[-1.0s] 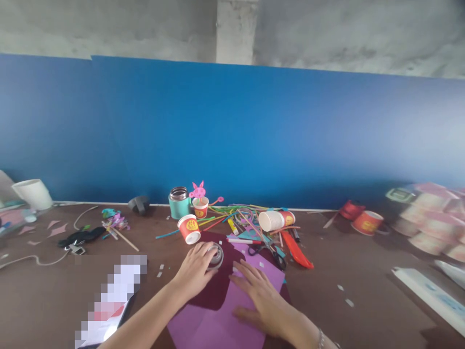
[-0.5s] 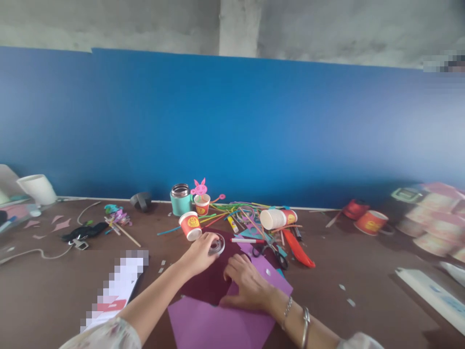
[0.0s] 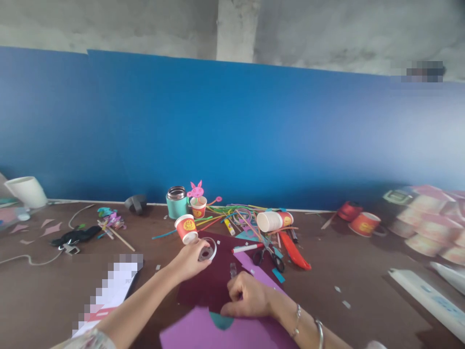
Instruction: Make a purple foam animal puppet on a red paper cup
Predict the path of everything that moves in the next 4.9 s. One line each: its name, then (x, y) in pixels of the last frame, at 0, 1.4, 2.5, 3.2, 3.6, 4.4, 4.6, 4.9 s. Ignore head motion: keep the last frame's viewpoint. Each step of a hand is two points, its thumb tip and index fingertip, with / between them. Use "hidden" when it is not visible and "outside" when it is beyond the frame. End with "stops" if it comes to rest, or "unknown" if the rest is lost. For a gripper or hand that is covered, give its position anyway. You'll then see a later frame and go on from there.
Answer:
purple foam sheet: (229, 332) (234, 304) (227, 299) (236, 304) stops
small clear tape roll: (206, 252) (215, 249) (212, 233) (203, 264) (202, 265) (202, 281) stops
large thin tape ring: (206, 249) (214, 248) (210, 241) stops
white marker with red tip: (247, 248) (234, 244) (228, 239) (228, 239) (228, 239) (228, 239) (228, 239) (232, 249)
maroon foam sheet: (214, 276) (221, 265) (233, 270) stops
left hand: (208, 260)/(210, 250) (212, 258)/(219, 258) (205, 319)/(209, 285) (201, 276)/(200, 249) (201, 273)/(202, 254) (203, 299)/(202, 262) (202, 296)/(203, 260) (200, 284)/(208, 258)
right hand: (222, 311)/(245, 304) (231, 254)/(232, 263) (210, 234)/(211, 223) (218, 248)/(212, 244) (246, 244)/(237, 243) (273, 241)/(265, 240) (268, 247)/(260, 246) (240, 263)/(228, 258)

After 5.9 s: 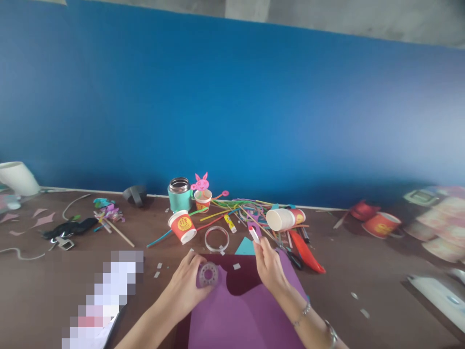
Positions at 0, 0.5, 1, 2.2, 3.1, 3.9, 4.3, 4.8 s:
white marker with red tip: (255, 237) (260, 233) (251, 234) (183, 235) (140, 217) (132, 228) (146, 232) (158, 226)
left hand: (208, 283)/(207, 271) (208, 282)/(209, 266) (207, 281)/(211, 268) (205, 306)/(209, 306) (215, 311)/(215, 276) (212, 310)/(217, 276) (213, 314)/(217, 278) (214, 314)/(216, 277)
right hand: (256, 245)/(253, 250) (261, 240)/(255, 242) (256, 240)/(252, 238) (221, 282)/(207, 263) (221, 229)/(211, 239) (185, 249)/(191, 263) (185, 250)/(191, 262) (196, 244)/(201, 255)

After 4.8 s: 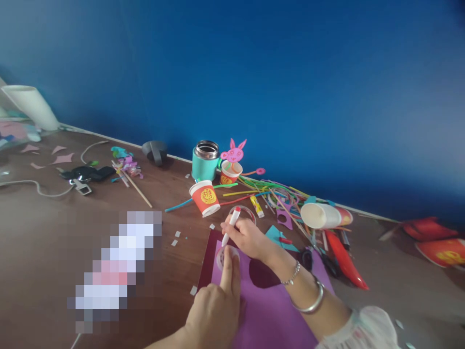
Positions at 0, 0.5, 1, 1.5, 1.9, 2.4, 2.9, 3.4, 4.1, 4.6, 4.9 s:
white marker with red tip: (231, 226) (258, 242) (268, 275) (268, 317) (205, 318) (194, 296) (194, 286) (197, 290) (242, 310) (267, 282) (271, 277)
left hand: (231, 297)/(237, 261) (224, 292)/(236, 260) (212, 281)/(236, 258) (221, 270)/(234, 269) (228, 263)/(228, 266) (228, 261)/(228, 268) (227, 263)/(227, 270) (227, 261)/(228, 266) stops
right hand: (222, 224)/(225, 236) (249, 239)/(246, 248) (258, 267)/(254, 275) (251, 304)/(244, 300) (210, 323)/(205, 320) (197, 296)/(198, 290) (200, 287)/(200, 276) (199, 293)/(201, 284) (237, 312)/(226, 306) (259, 281)/(255, 302) (265, 275)/(256, 282)

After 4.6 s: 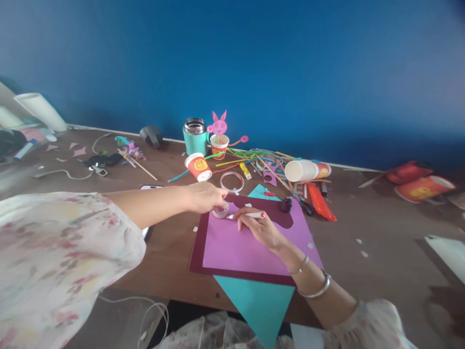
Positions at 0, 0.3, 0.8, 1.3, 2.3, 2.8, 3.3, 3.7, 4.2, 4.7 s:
small clear tape roll: (221, 209) (221, 209) (231, 210) (233, 211) (235, 212) (235, 210) (234, 211) (234, 220) stops
white marker with red tip: (247, 215) (250, 212) (260, 206) (263, 205) (261, 202) (262, 202) (261, 201) (261, 202) (266, 202) (256, 218)
left hand: (221, 207)/(219, 212) (219, 206)/(222, 212) (229, 219)/(233, 208) (236, 220)/(231, 202) (234, 219)/(234, 202) (233, 217)/(234, 200) (232, 219)/(234, 202) (231, 229)/(235, 214) stops
right hand: (241, 216)/(239, 228) (245, 211)/(239, 217) (262, 204)/(257, 203) (263, 203)/(259, 204) (262, 201)/(258, 203) (263, 201)/(258, 203) (262, 201)/(258, 203) (261, 202)/(258, 202) (275, 195)/(261, 196) (248, 216)/(249, 221)

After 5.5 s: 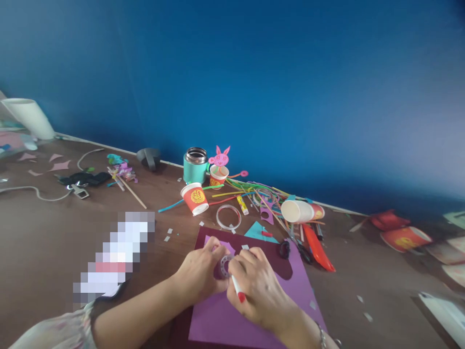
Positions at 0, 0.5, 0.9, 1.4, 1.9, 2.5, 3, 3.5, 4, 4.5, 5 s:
small clear tape roll: (227, 266) (228, 266) (228, 266) (228, 266) (209, 251) (230, 255) (231, 252) stops
white marker with red tip: (237, 286) (235, 248) (245, 271) (260, 254) (265, 256) (266, 257) (266, 256) (265, 254) (266, 259) (269, 253) (272, 248)
left hand: (229, 279)/(228, 260) (229, 283)/(229, 256) (228, 281)/(229, 262) (228, 282)/(231, 257) (211, 258)/(209, 243) (231, 266)/(232, 245) (229, 264)/(232, 242) stops
right hand: (236, 280)/(233, 284) (233, 250)/(241, 255) (240, 267)/(242, 277) (262, 254)/(259, 262) (268, 252)/(265, 258) stops

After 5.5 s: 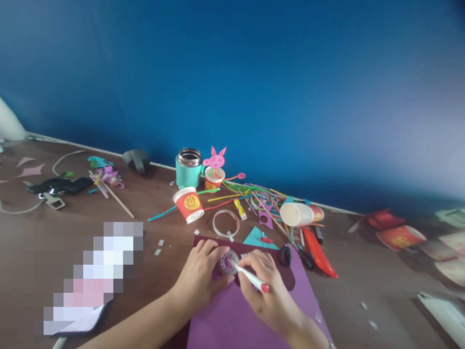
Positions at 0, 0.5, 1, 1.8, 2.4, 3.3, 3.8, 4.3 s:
small clear tape roll: (230, 263) (229, 261) (227, 264) (228, 261) (220, 245) hidden hidden hidden
white marker with red tip: (251, 277) (241, 292) (234, 249) (246, 282) (268, 263) (254, 257) (241, 259) (238, 263)
left hand: (230, 277)/(230, 252) (228, 276)/(230, 252) (228, 276)/(228, 259) (228, 276)/(230, 251) (222, 251)/(220, 238) (204, 256)/(220, 248) (199, 257)/(214, 255) (197, 255)/(213, 255)
right hand: (243, 274)/(240, 276) (236, 281)/(234, 285) (232, 251)/(234, 258) (238, 276)/(235, 280) (271, 260)/(265, 264) (246, 247)/(245, 255) (232, 250)/(237, 261) (226, 255)/(232, 266)

